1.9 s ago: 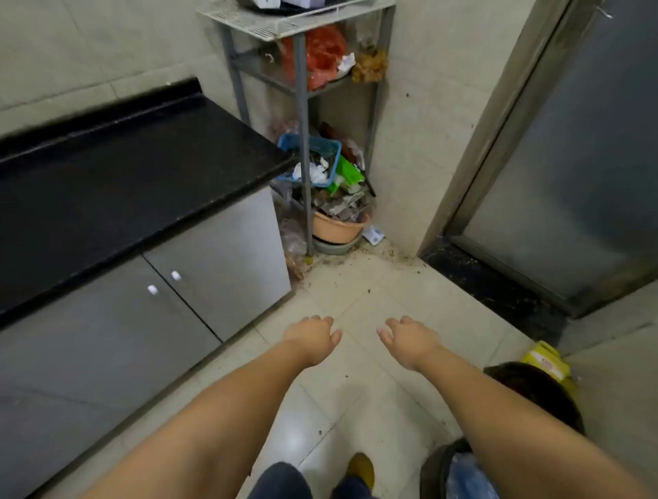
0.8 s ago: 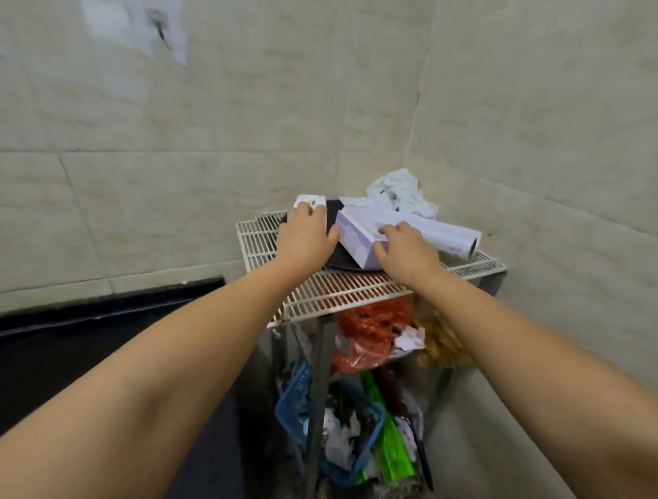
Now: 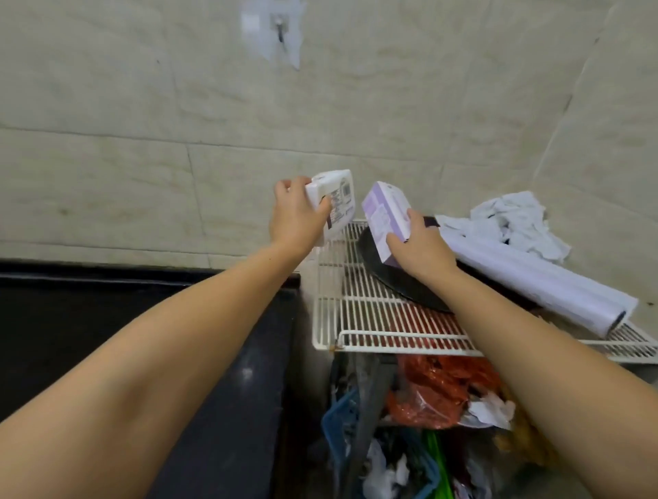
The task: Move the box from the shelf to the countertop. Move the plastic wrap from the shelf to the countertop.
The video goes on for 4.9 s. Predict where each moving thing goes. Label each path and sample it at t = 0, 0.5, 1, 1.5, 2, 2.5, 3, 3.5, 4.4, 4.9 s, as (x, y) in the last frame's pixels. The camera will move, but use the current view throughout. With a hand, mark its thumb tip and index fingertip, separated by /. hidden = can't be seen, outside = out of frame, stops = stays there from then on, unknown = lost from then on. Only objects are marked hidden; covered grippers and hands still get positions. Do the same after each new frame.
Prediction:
purple cardboard box: (388, 218) (149, 325) (145, 378) (179, 376) (179, 376) (179, 376) (179, 376) (163, 380) outside outside
firm white tissue pack: (333, 202) (72, 332) (59, 383) (48, 386) (48, 386) (48, 386) (48, 386) (48, 386) (48, 386) hidden
thick plastic wrap roll: (535, 280) (535, 280) (535, 280) (535, 280) (515, 264) (508, 263) (307, 194) (191, 302) outside outside
printed paper sleeve of the plastic wrap: (540, 280) (540, 280) (540, 280) (540, 280) (526, 266) (511, 269) (315, 204) (198, 312) (12, 332) outside
left hand: (327, 195)/(309, 184) (62, 335)/(47, 319) (68, 402)/(49, 376) (350, 243)/(352, 235) (449, 277)/(443, 277) (446, 283)/(440, 278) (259, 256)/(264, 253) (175, 345)/(156, 338) outside outside
right hand: (392, 233)/(409, 210) (158, 339)/(175, 310) (165, 376)/(186, 342) (392, 225)/(398, 216) (482, 271)/(499, 233) (486, 262)/(510, 259) (298, 196)/(325, 199) (186, 300)/(214, 298) (0, 329)/(49, 315) outside

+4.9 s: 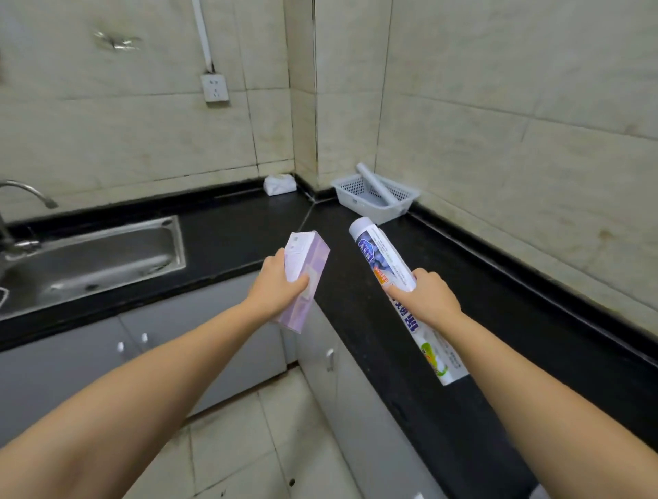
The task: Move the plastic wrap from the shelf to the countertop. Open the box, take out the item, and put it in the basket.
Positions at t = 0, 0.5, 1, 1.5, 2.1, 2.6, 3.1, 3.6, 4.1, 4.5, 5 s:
purple cardboard box: (303, 278) (324, 234) (341, 225) (346, 221) (348, 186) (367, 183) (364, 173) (365, 165) (364, 176) (352, 185) (333, 221)
thick plastic wrap roll: (403, 296) (400, 271) (399, 285) (405, 293) (412, 307) stops
printed paper sleeve of the plastic wrap: (409, 309) (402, 279) (398, 292) (402, 305) (401, 311) stops
bundle of clear zip bags: hidden hidden hidden hidden hidden hidden (373, 177) (376, 170) (374, 172) (371, 181) (369, 194)
left hand: (306, 273)/(293, 258) (329, 234)/(321, 221) (347, 236)/(355, 223) (355, 231)/(361, 222) (362, 202)/(374, 190) (367, 196)/(380, 178) (366, 192)/(380, 171) (369, 184)/(379, 163) (365, 190)/(382, 173) (359, 192)/(374, 179) (339, 228)/(352, 221)
right hand: (385, 284)/(408, 285) (382, 243)/(400, 253) (381, 248)/(396, 257) (382, 242)/(404, 248) (364, 195)/(372, 193) (393, 198)/(408, 192) (387, 170)/(392, 167) (379, 180)/(370, 179) (368, 179)/(372, 180) (380, 187)/(380, 179) (385, 193)/(382, 197)

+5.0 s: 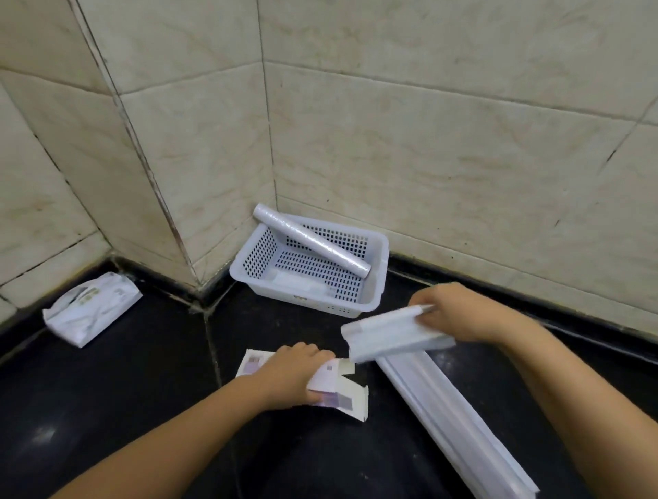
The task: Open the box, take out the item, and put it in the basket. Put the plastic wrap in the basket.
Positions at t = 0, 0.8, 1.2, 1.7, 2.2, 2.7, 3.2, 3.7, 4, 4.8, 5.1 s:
purple cardboard box: (300, 379) (299, 404) stops
thick plastic wrap roll: (452, 420) (452, 420) (452, 420) (428, 404) (471, 332) (316, 220) (311, 242) stops
printed paper sleeve of the plastic wrap: (437, 427) (437, 427) (437, 427) (437, 441) (400, 409) stops
bundle of clear zip bags: (396, 333) (292, 276) (297, 272) stops
left hand: (331, 398)/(335, 356) (290, 322)/(286, 288) (301, 311)/(303, 279) (388, 385)/(390, 391) (373, 399)/(369, 384) (302, 298)/(293, 294) (297, 297)/(292, 293) (333, 283)/(331, 273) (502, 348)/(497, 331) outside outside
right hand: (426, 316)/(419, 325) (324, 295)/(296, 269) (368, 269)/(346, 248) (430, 421)/(444, 384) (461, 343)/(475, 320) (325, 238)/(327, 206) (311, 261)/(315, 237) (386, 260)/(401, 232) (564, 363)/(585, 338) outside outside

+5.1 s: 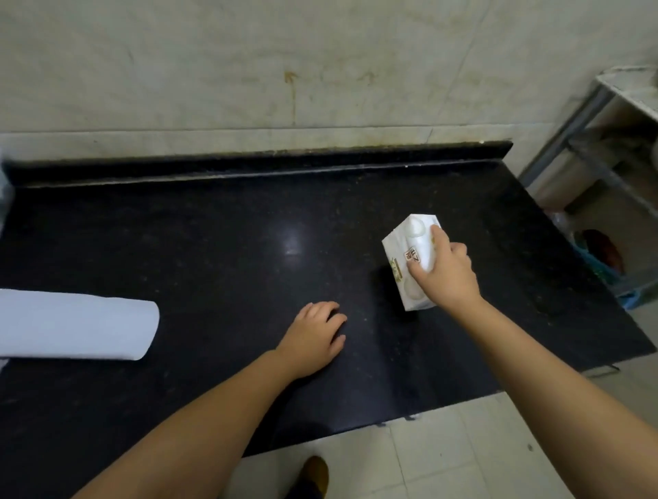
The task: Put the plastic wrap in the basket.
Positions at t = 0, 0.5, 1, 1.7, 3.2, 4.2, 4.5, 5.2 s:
firm white tissue pack: (413, 261) outside outside outside outside outside stops
left hand: (342, 333)/(343, 313) outside outside outside outside outside outside outside
right hand: (409, 258)/(434, 226) (8, 269)/(39, 205) outside outside outside outside outside outside

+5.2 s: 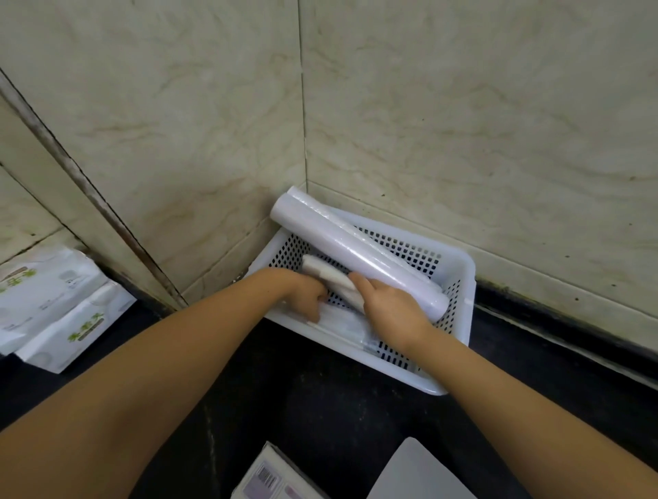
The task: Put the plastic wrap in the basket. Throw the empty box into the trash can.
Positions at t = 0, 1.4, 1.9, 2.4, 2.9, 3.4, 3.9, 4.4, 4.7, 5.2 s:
purple cardboard box: (276, 477) (276, 477) (276, 477) (276, 477) (276, 477) outside (244, 427) outside hidden hidden
thick plastic wrap roll: (358, 257) (348, 257) (373, 190) (360, 239) (371, 233) (371, 233) (371, 233) (371, 233) (371, 233) hidden
printed paper sleeve of the plastic wrap: (416, 473) (416, 473) (416, 473) (416, 473) (416, 473) outside (478, 384) outside hidden hidden
bundle of clear zip bags: (337, 303) (332, 309) (346, 316) (346, 316) (346, 316) (346, 316) (346, 316) (346, 316) hidden hidden
thin plastic wrap roll: (366, 241) (366, 241) (361, 251) (342, 263) (358, 252) (358, 252) (358, 252) (358, 252) (358, 252) hidden
left hand: (315, 318)/(317, 303) (318, 291)/(321, 280) (350, 256)/(367, 227) (342, 284)/(350, 250) (358, 355)/(371, 302) outside/(333, 488) (246, 483)/(232, 392) outside unknown
right hand: (373, 305)/(350, 267) (355, 286)/(362, 255) (382, 221)/(395, 191) (364, 252)/(373, 225) (458, 311)/(442, 291) outside (642, 493)/(572, 466) unknown

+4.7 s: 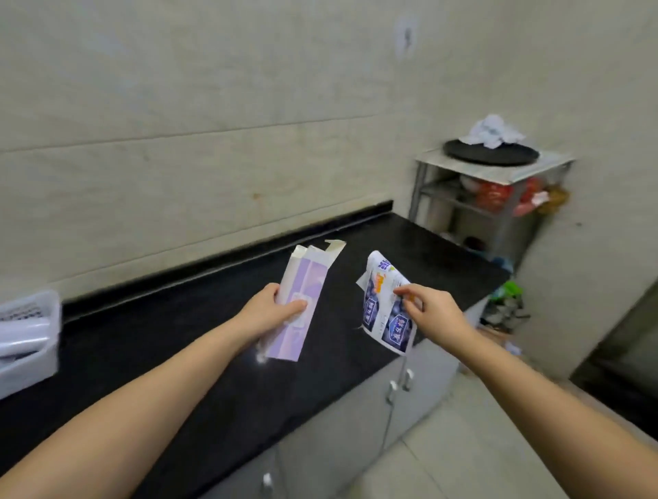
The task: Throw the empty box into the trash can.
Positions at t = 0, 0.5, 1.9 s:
purple cardboard box: (300, 302) outside outside
printed paper sleeve of the plastic wrap: (387, 303) outside outside
left hand: (307, 300)/(293, 294) outside outside
right hand: (406, 303)/(394, 294) outside outside

